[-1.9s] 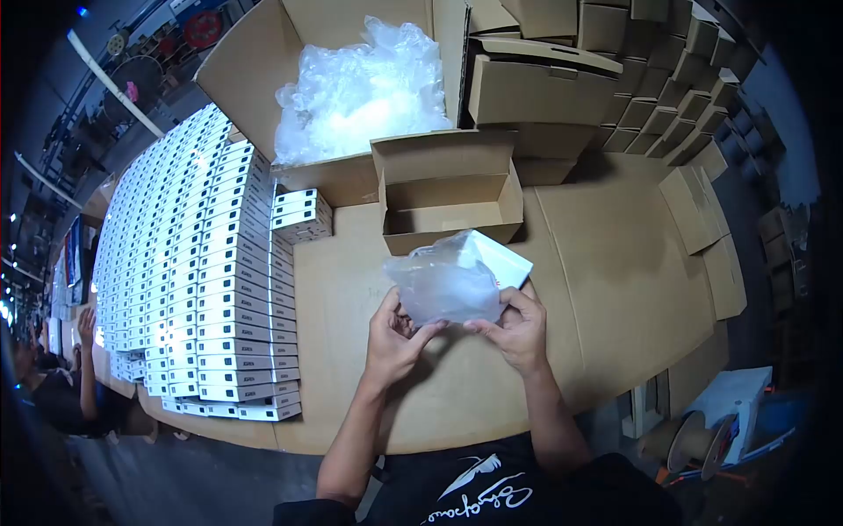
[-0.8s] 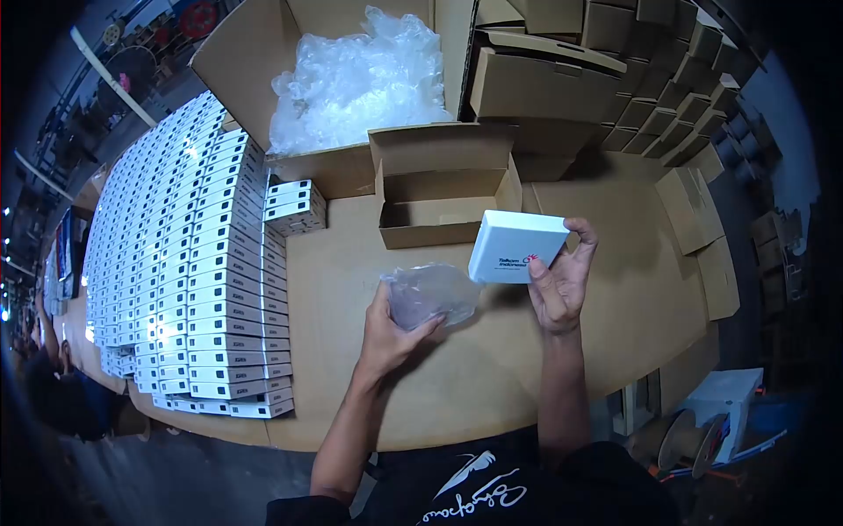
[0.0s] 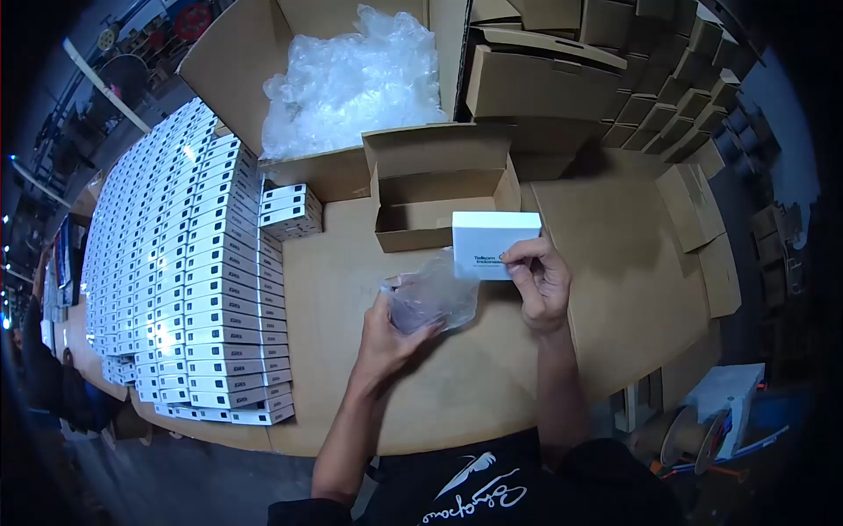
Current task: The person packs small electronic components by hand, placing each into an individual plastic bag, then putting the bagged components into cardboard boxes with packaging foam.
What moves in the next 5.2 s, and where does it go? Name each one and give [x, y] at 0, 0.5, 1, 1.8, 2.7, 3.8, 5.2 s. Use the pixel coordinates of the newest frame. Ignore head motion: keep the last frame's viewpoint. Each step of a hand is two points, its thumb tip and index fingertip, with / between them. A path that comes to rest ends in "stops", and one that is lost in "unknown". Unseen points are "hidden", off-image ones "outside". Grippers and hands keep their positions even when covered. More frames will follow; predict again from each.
white square device with logo: [495, 246] [455, 266] [427, 274] [431, 305] [437, 315] [429, 301] [433, 302]
clear plastic bag: [432, 296] [442, 307] [436, 304] [433, 307] [439, 312] [434, 301] [431, 303]
left hand: [441, 322]/[416, 281] [445, 328]/[424, 285] [418, 314]/[424, 288] [386, 302]/[408, 275] [399, 311]/[407, 307] [421, 311]/[409, 281] [432, 307]/[429, 288]
right hand: [510, 264]/[507, 261] [501, 288]/[467, 270] [471, 298]/[435, 263] [469, 289]/[471, 282] [482, 299]/[495, 285] [447, 312]/[448, 291] [462, 314]/[452, 296]

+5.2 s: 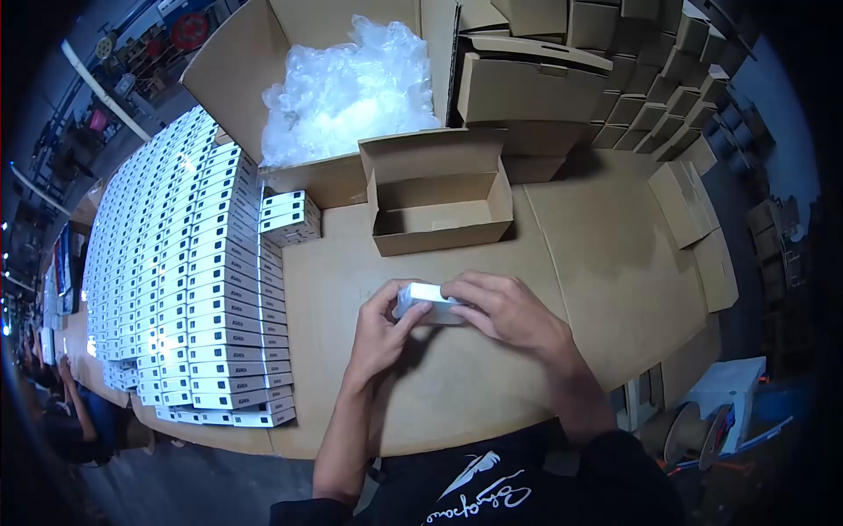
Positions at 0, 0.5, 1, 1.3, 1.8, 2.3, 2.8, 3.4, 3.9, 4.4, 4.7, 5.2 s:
white square device with logo: [429, 302] [469, 185] [490, 192] [496, 190] stops
clear plastic bag: [428, 304] [466, 181] [488, 187] [495, 186] stops
white square device with logo: [283, 220] [283, 220] [283, 220] [283, 220] [283, 220] [274, 224] [301, 250] [385, 186] [393, 95] [362, 66] [386, 87] [429, 266]
clear plastic bag: hidden hidden hidden hidden hidden hidden hidden hidden [302, 85] [319, 92] [337, 141] [423, 316]
left hand: [429, 306]/[425, 288] [402, 273]/[402, 233] [407, 271]/[408, 231] [412, 273]/[408, 234] [412, 276]/[407, 235] [292, 244]/[276, 219] [309, 280]/[303, 264] [324, 145]/[307, 135] [297, 77]/[295, 80] [302, 92]/[296, 90] [296, 176]/[276, 142] [367, 300]/[397, 298]
right hand: [458, 312]/[447, 295] [477, 212]/[490, 202] [498, 205]/[507, 192] [500, 200]/[509, 195] [500, 200]/[502, 197] [316, 268]/[299, 232] [319, 246]/[334, 213] [394, 186]/[373, 192] [373, 121]/[372, 94] [330, 82]/[343, 78] [366, 117]/[379, 112] [431, 286]/[427, 283]

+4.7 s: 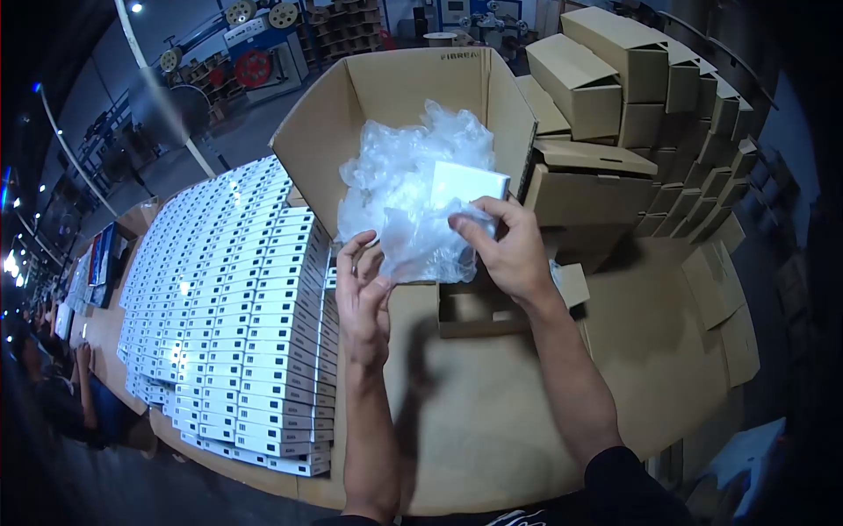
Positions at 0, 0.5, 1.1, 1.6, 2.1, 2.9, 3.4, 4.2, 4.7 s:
white square device with logo: [469, 196] [489, 359] [497, 382] [496, 356] [511, 361] [516, 372] [538, 370] [567, 327] [515, 351]
clear plastic bag: [424, 242] [478, 399] [458, 372] [473, 390] [477, 377] [493, 382] [497, 355] [490, 381] [488, 388]
left hand: [386, 270]/[367, 233] [432, 382]/[455, 381] [425, 388]/[429, 379] [464, 380]/[459, 362] [475, 354]/[474, 349] [501, 374]/[482, 368] [460, 350]/[449, 345] [493, 393]/[482, 376] [493, 399]/[486, 375]
right hand: [451, 224]/[461, 218] [490, 376]/[484, 372] [471, 405]/[478, 387] [502, 391]/[493, 380] [501, 392]/[506, 379] [505, 399]/[508, 392] [522, 381]/[524, 382] [580, 334]/[603, 297] [526, 343]/[543, 325]

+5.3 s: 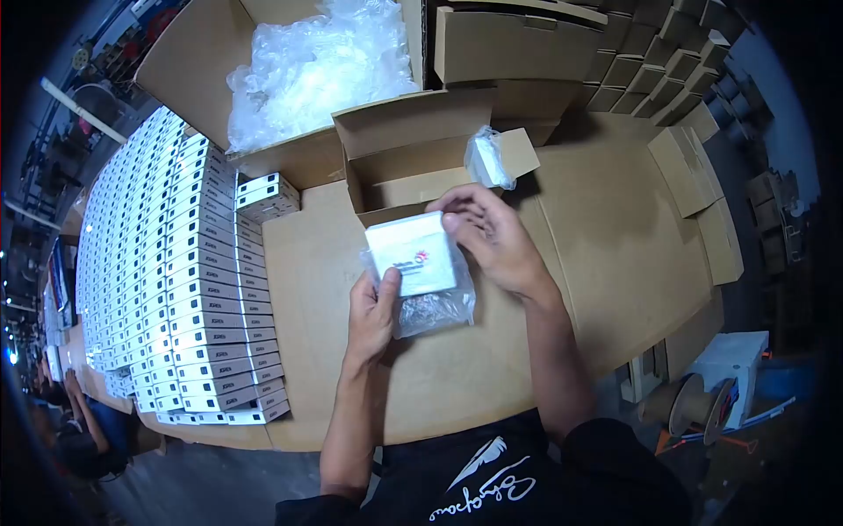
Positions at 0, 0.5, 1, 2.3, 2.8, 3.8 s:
white square device with logo: [412, 255] [403, 243] [409, 258] [415, 275] [423, 264] [480, 138]
clear plastic bag: [421, 285] [410, 271] [409, 254] [403, 271] [412, 264] [477, 134]
left hand: [392, 272]/[406, 264] [355, 253]/[387, 246] [350, 252]/[362, 213] [376, 258]/[393, 262] [385, 265]/[369, 245] [417, 259]/[408, 202]
right hand: [441, 222]/[440, 208] [447, 253]/[445, 242] [454, 256]/[456, 239] [442, 283]/[439, 272] [457, 277]/[457, 263] [501, 172]/[510, 158]

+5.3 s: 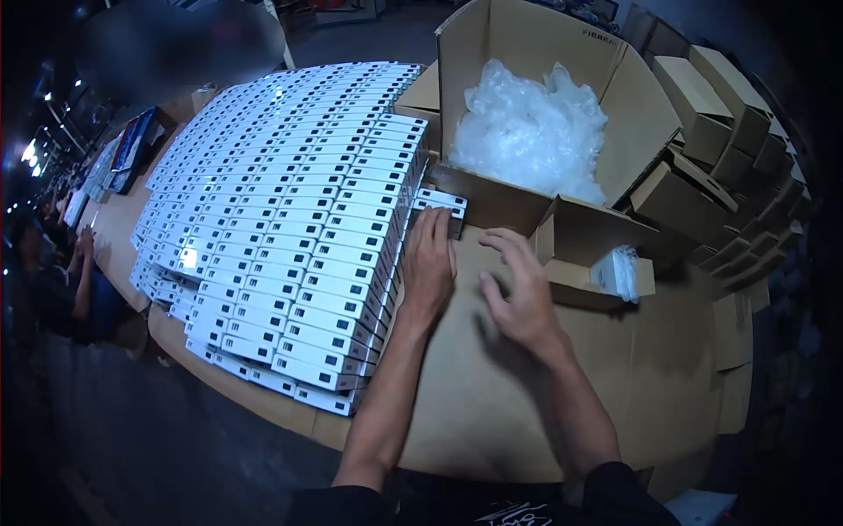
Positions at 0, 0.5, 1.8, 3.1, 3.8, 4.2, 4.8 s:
white square device with logo: [437, 209] [465, 234] [598, 91] [658, 221] [623, 365] [627, 358] [600, 369]
clear plastic bag: hidden hidden [531, 85] [596, 200] [572, 380] [591, 377] [566, 359]
left hand: [445, 241]/[446, 212] [463, 270]/[475, 248] [513, 40]/[509, 45] [571, 132]/[568, 156] [544, 345]/[546, 352] [592, 366]/[599, 360] [578, 321]/[573, 306]
right hand: [487, 276]/[487, 242] [481, 244]/[483, 220] [560, 99]/[577, 77] [622, 236]/[620, 244] [606, 377]/[587, 381] [599, 370]/[593, 370] [574, 384]/[574, 382]

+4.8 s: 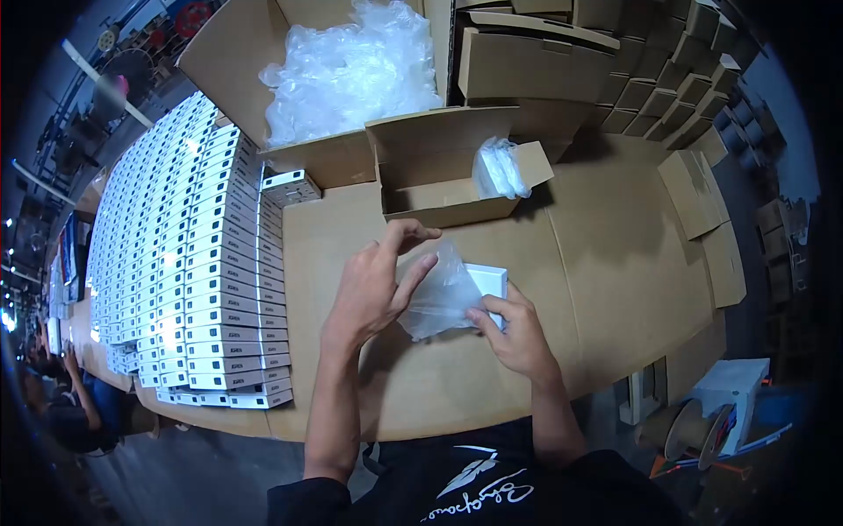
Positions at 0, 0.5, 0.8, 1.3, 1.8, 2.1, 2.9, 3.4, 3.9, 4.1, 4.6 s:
white square device with logo: [479, 293] [478, 297] [490, 280] [529, 222] [470, 217] [442, 248] [422, 257] [432, 270] [436, 266] [440, 280] [427, 273]
clear plastic bag: [437, 292] [430, 305] [436, 268] [441, 287] [449, 287] [454, 289] [432, 285] [435, 267] [429, 270] [433, 283] [425, 268]
left hand: [420, 248]/[412, 233] [359, 288]/[384, 284] [412, 300]/[391, 242] [452, 314]/[433, 282] [455, 310]/[437, 273] [458, 310]/[441, 271] [386, 267]/[412, 256] [382, 270]/[403, 236] [419, 273]/[409, 242] [419, 275]/[427, 268] [402, 258]/[419, 261]
right hand: [470, 315]/[475, 312] [471, 322]/[467, 321] [475, 299]/[468, 292] [544, 237]/[572, 185] [497, 226]/[489, 217] [474, 248]/[455, 243] [469, 256]/[461, 227] [478, 253]/[470, 242] [450, 276]/[454, 248] [456, 275]/[450, 266] [456, 284]/[446, 276]

